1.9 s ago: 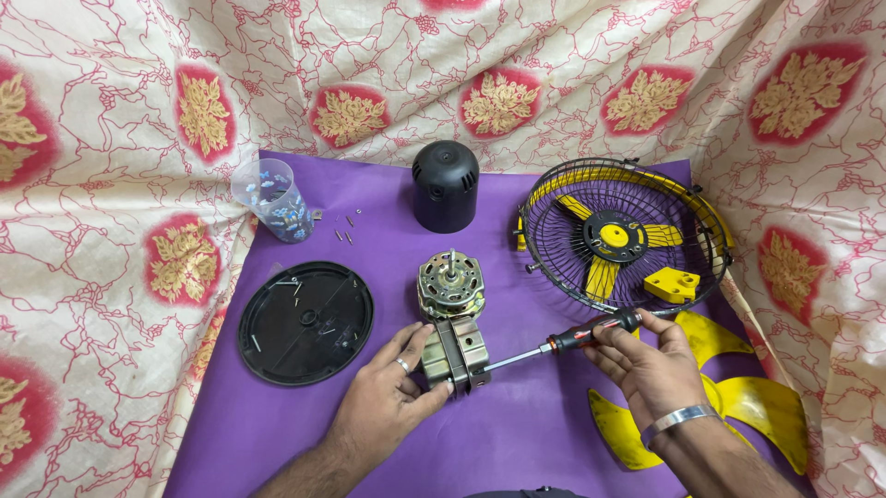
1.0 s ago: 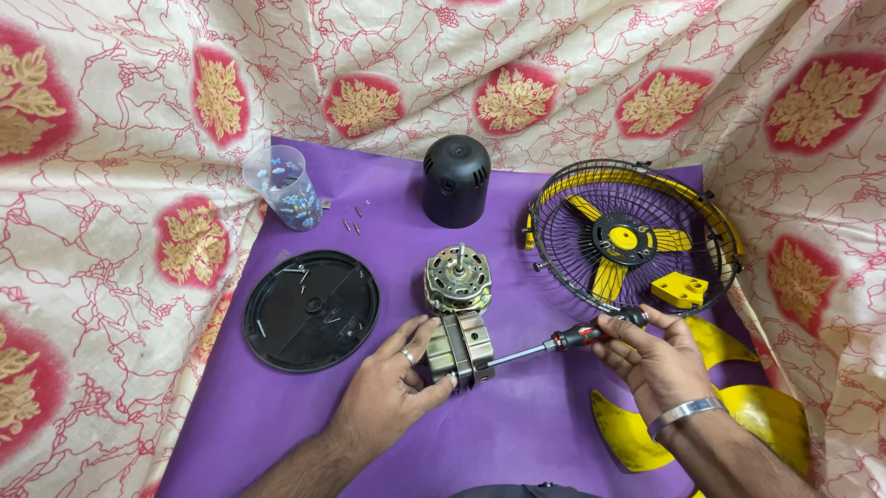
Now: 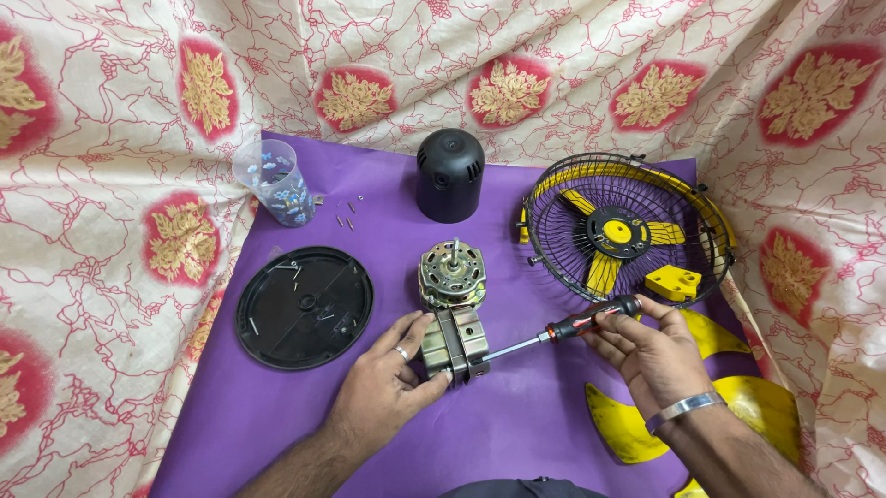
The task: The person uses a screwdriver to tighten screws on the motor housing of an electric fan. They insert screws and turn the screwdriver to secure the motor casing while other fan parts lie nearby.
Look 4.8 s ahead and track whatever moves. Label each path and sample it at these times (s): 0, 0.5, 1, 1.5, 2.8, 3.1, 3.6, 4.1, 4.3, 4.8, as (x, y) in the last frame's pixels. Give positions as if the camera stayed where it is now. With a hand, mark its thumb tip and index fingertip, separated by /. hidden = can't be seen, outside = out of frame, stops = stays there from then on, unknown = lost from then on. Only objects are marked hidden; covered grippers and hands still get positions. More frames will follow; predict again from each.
right hand: (615, 315)/(630, 295) (609, 317)/(622, 304) (606, 310)/(634, 290) (610, 311)/(635, 295) (611, 314)/(638, 301) (610, 316)/(635, 311) (617, 313)/(634, 301) (614, 311)/(640, 307) (622, 313)/(639, 302) (621, 312)/(646, 309)

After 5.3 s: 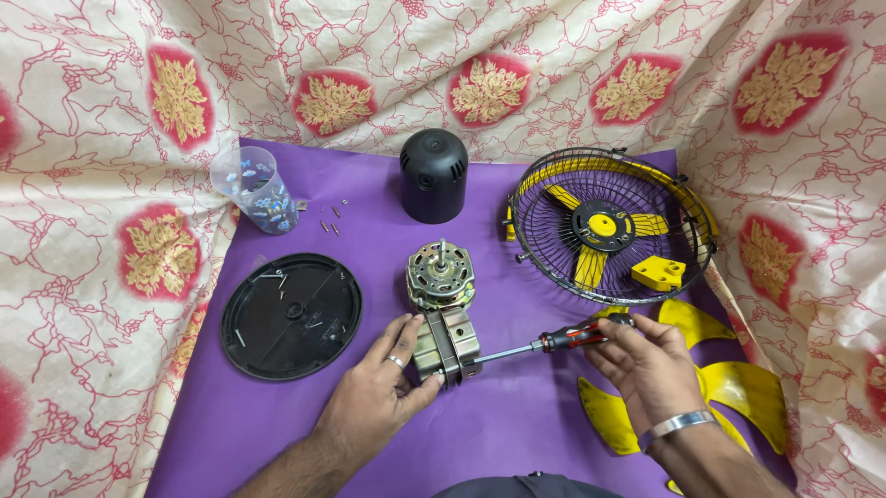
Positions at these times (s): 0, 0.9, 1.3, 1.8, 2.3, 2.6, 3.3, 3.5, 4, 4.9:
right hand: (617, 324)/(636, 316) (610, 313)/(624, 302) (610, 324)/(627, 310) (603, 316)/(623, 308) (594, 321)/(624, 322) (602, 320)/(624, 312) (596, 319)/(621, 312) (587, 313)/(626, 307) (596, 309)/(626, 305) (609, 303)/(629, 290)

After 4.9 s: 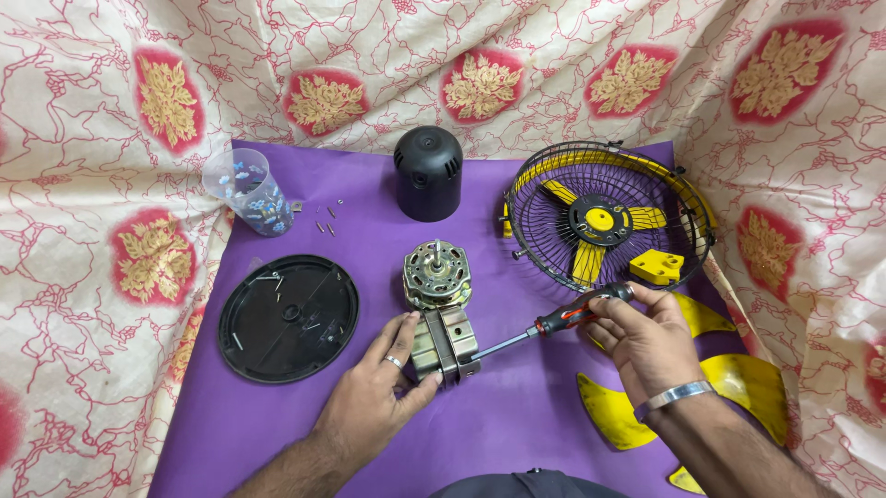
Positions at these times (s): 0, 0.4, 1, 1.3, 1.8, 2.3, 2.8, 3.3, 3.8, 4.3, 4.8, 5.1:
red and black screwdriver: (551, 324) (551, 322) (550, 329) (549, 328) (552, 337) (551, 334) (551, 325) (550, 325) (550, 327) (549, 326) (552, 338) (559, 343)
right hand: (605, 296)/(626, 282) (600, 297)/(627, 283) (592, 307)/(624, 297) (594, 308)/(625, 293) (595, 316)/(626, 309) (591, 317)/(616, 305) (604, 305)/(620, 292) (599, 303)/(621, 291) (596, 304)/(621, 296) (600, 311)/(620, 298) (603, 319)/(624, 313) (612, 333)/(636, 318)

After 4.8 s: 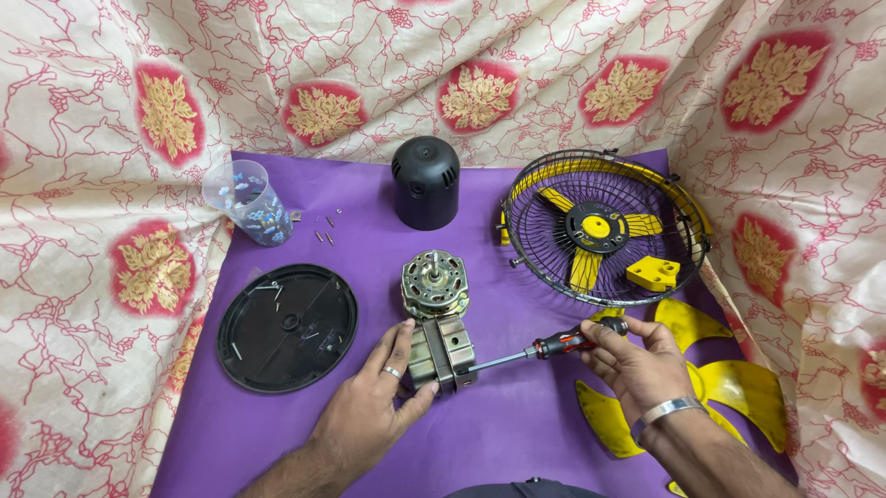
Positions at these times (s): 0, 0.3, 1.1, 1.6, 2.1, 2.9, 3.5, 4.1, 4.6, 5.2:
red and black screwdriver: (548, 347) (556, 352) (549, 373) (542, 377) (540, 385) (541, 390) (555, 336) (500, 325) stops
left hand: (432, 390)/(407, 313) (444, 396)/(409, 315) (449, 393)/(410, 317) (449, 392)/(413, 319) (447, 394)/(414, 319) (449, 394)/(417, 319) (454, 389)/(413, 306) (296, 353)/(284, 341) (254, 297)/(266, 283) (265, 293)/(263, 291)
right hand: (599, 327)/(620, 322) (608, 342)/(632, 326) (560, 375)/(573, 384) (563, 394)/(561, 361) (552, 399)/(550, 370) (551, 389)/(560, 417) (573, 355)/(576, 351) (469, 359)/(480, 340) (459, 357)/(470, 339) (473, 354)/(485, 335)

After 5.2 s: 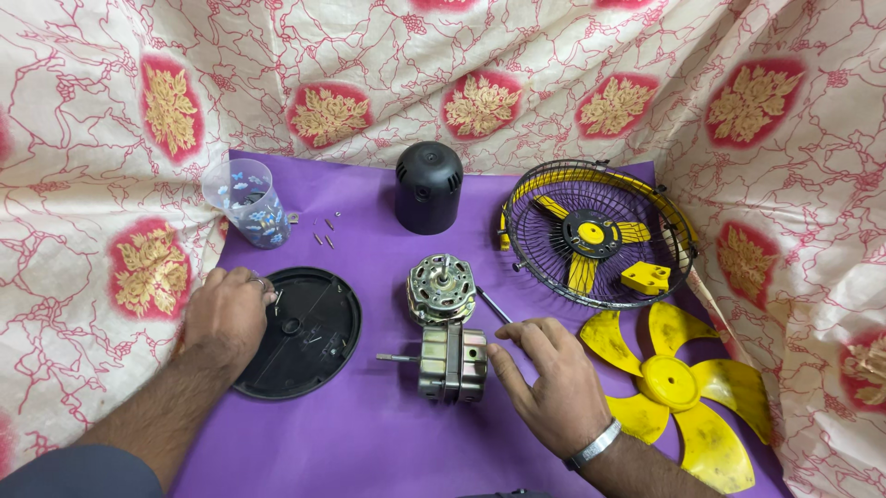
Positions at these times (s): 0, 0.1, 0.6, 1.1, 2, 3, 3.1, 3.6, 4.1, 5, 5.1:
long silver screw: (271, 295) (272, 297) hidden hidden hidden (524, 342) (528, 346) (525, 339) (489, 312) (473, 334) (473, 330)
left hand: (270, 297)/(266, 296) (270, 298)/(267, 299) (271, 307)/(266, 301) (263, 298)/(267, 277) (444, 413)/(440, 382) (389, 383)/(393, 372) (387, 377)/(390, 368) (394, 377)/(396, 371) (390, 361)/(389, 365) (425, 329)/(422, 332) (425, 328)/(421, 329)
right hand: (492, 354)/(504, 335) (492, 354)/(503, 335) (491, 360)/(502, 340) (493, 359)/(503, 338) (443, 403)/(449, 413) (533, 347)/(512, 339) (532, 340)/(512, 343) (530, 334)/(518, 345) (505, 325)/(498, 315) (483, 342)/(481, 324) (486, 336)/(488, 318)

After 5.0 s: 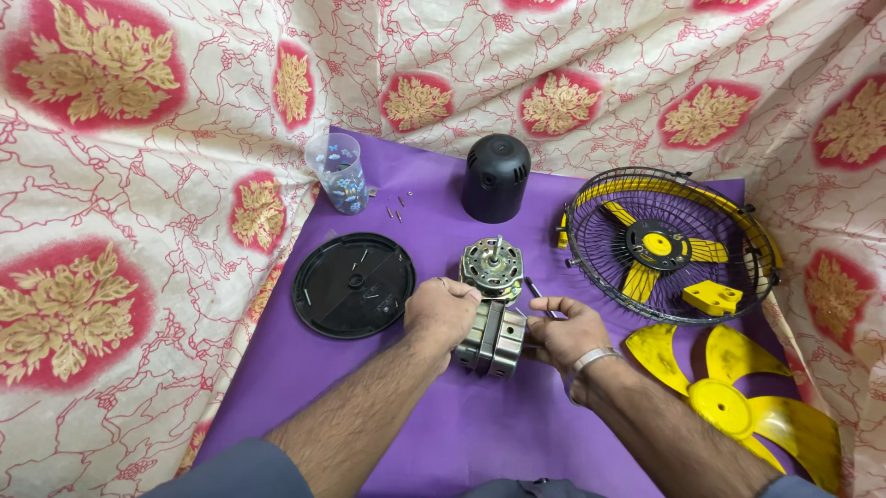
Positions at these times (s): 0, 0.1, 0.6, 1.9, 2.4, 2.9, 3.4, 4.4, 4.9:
red and black screwdriver: (552, 315) (552, 315) (552, 315) (552, 315) (552, 315) (552, 315) (552, 315) (552, 315) (568, 335)
metal fan motor: (490, 338) (491, 334) (512, 334) stops
long silver screw: (521, 313) (522, 308) (565, 319) (507, 356) (516, 351) (503, 353) (507, 354) stops
left hand: (476, 295)/(473, 299) (476, 294)/(472, 296) (486, 338)/(484, 335) (487, 352)/(486, 353) (489, 350)/(486, 352) (491, 350)/(489, 353) (493, 358)/(486, 348) (505, 364)/(485, 349) (502, 366)/(486, 347)
right hand: (529, 321)/(530, 306) (533, 316)/(538, 300) (550, 328)/(553, 311) (523, 364)/(530, 350) (524, 362)/(538, 351) (506, 361)/(526, 353) (520, 362)/(535, 352) (526, 362)/(533, 350) (560, 355)/(582, 326)

